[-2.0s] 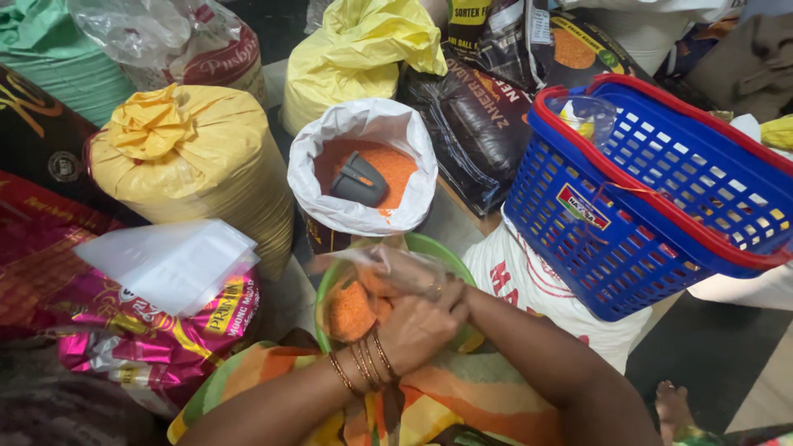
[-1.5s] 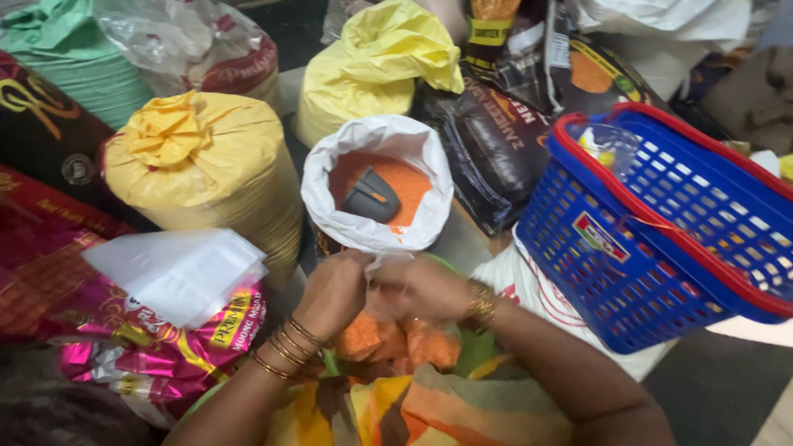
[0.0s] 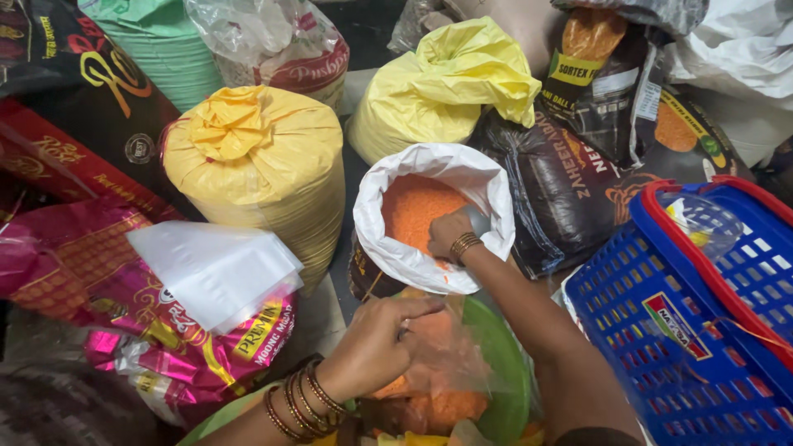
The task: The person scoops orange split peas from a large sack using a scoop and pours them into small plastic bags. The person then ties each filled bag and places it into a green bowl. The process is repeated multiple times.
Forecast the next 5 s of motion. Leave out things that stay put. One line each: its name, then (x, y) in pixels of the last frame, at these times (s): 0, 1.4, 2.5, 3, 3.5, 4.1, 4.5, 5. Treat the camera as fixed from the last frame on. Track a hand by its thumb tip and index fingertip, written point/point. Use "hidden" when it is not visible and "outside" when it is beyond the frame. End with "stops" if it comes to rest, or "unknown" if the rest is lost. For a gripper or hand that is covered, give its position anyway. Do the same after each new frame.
grey plastic scoop: (471, 223) (492, 244) (487, 266) (438, 188) (392, 217) (432, 216) (474, 276) (481, 280)
small clear plastic bag: (440, 347) (448, 342) (445, 331) stops
left hand: (407, 338)/(439, 304) (435, 316)/(438, 291) (425, 327)/(426, 287) (421, 329)/(429, 292) (423, 330)/(429, 292) (426, 326)/(430, 289) (428, 320)/(434, 291) (426, 320)/(426, 283)
right hand: (434, 241)/(439, 239) (542, 230)/(541, 229) (507, 275)/(529, 257) (427, 213)/(430, 208) (385, 236)/(390, 226) (461, 224)/(470, 212) (506, 295)/(523, 271) (477, 333)/(496, 303)

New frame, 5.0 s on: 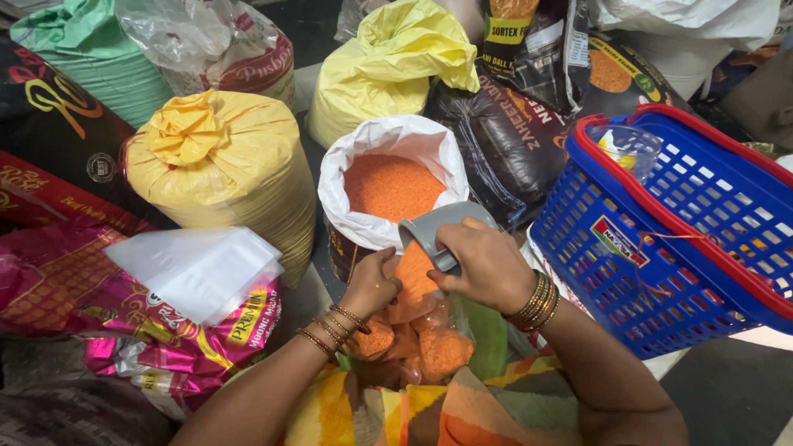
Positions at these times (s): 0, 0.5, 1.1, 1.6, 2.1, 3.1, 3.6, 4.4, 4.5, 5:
grey plastic scoop: (440, 235) (439, 232) (439, 230) (436, 240) (391, 201) stops
small clear plastic bag: (414, 287) (413, 286) (413, 286) (411, 290) (412, 285) (467, 316) (458, 323) (461, 340) (455, 348) (442, 365)
left hand: (397, 282)/(394, 250) (397, 283)/(394, 251) (397, 282)/(392, 249) (396, 283)/(391, 250) (394, 281)/(388, 249) (448, 274)/(467, 256) (452, 280)/(471, 264) (446, 295)/(459, 292) (444, 293)/(453, 290) (267, 262)/(262, 256)
right hand: (433, 277)/(446, 247) (435, 270)/(448, 241) (435, 276)/(446, 247) (452, 246)/(466, 224) (450, 271)/(420, 246) (511, 326)/(521, 324) (495, 337)/(488, 334) (485, 316)/(478, 288) (469, 332)/(460, 301) (429, 346)/(426, 336)

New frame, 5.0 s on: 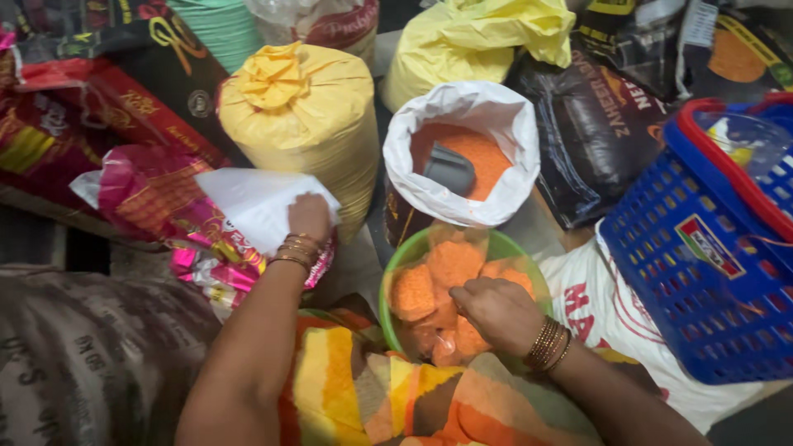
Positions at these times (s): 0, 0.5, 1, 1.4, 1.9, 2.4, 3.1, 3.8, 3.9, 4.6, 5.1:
small clear plastic bag: hidden hidden (273, 201) (278, 200) (226, 150) (393, 238) (392, 283) (496, 264) (500, 249) (412, 234) (364, 182)
left hand: (321, 213)/(318, 206) (309, 240)/(303, 234) (288, 226)/(276, 224) (295, 211)/(272, 219) (249, 167)/(235, 183) (447, 279)/(436, 279) (437, 258)/(450, 252) (549, 343)/(548, 334) (526, 339)/(524, 331) (403, 240)/(402, 213) (362, 184)/(351, 156)
right hand: (463, 312)/(462, 301) (444, 313)/(443, 302) (451, 317)/(447, 300) (453, 319)/(450, 305) (457, 323)/(451, 304) (453, 276)/(449, 254) (464, 282)/(463, 259) (462, 227)/(461, 213) (466, 229)/(464, 206) (434, 308)/(426, 290) (479, 197)/(483, 196)

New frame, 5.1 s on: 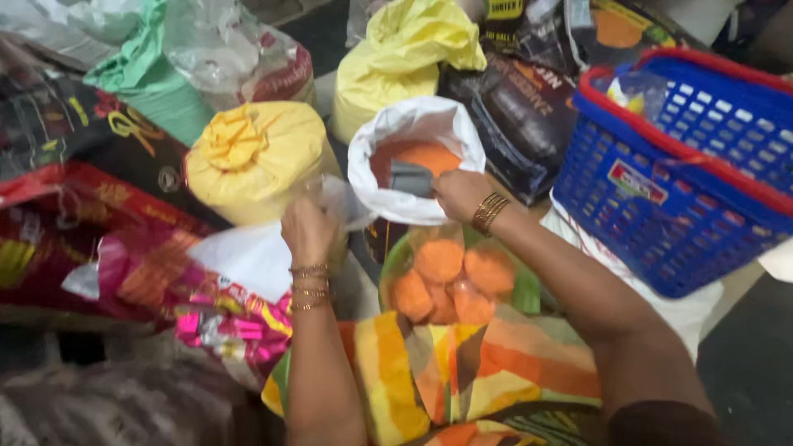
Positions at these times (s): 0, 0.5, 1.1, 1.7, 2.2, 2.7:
grey plastic scoop: (411, 178) (395, 190) (437, 166) (379, 191) (396, 171) (416, 173)
small clear plastic bag: (337, 204) (374, 211) (388, 208) (349, 222) (369, 220) (363, 230)
left hand: (336, 206)/(320, 185) (348, 216)/(355, 191) (364, 214)/(367, 190) (365, 216)/(369, 195) (365, 215)/(368, 189) (372, 215)/(368, 200)
right hand: (439, 195)/(442, 193) (382, 176)/(390, 172) (414, 200)/(415, 197) (368, 182)/(378, 182) (426, 162)/(423, 167) (434, 157)/(437, 163)

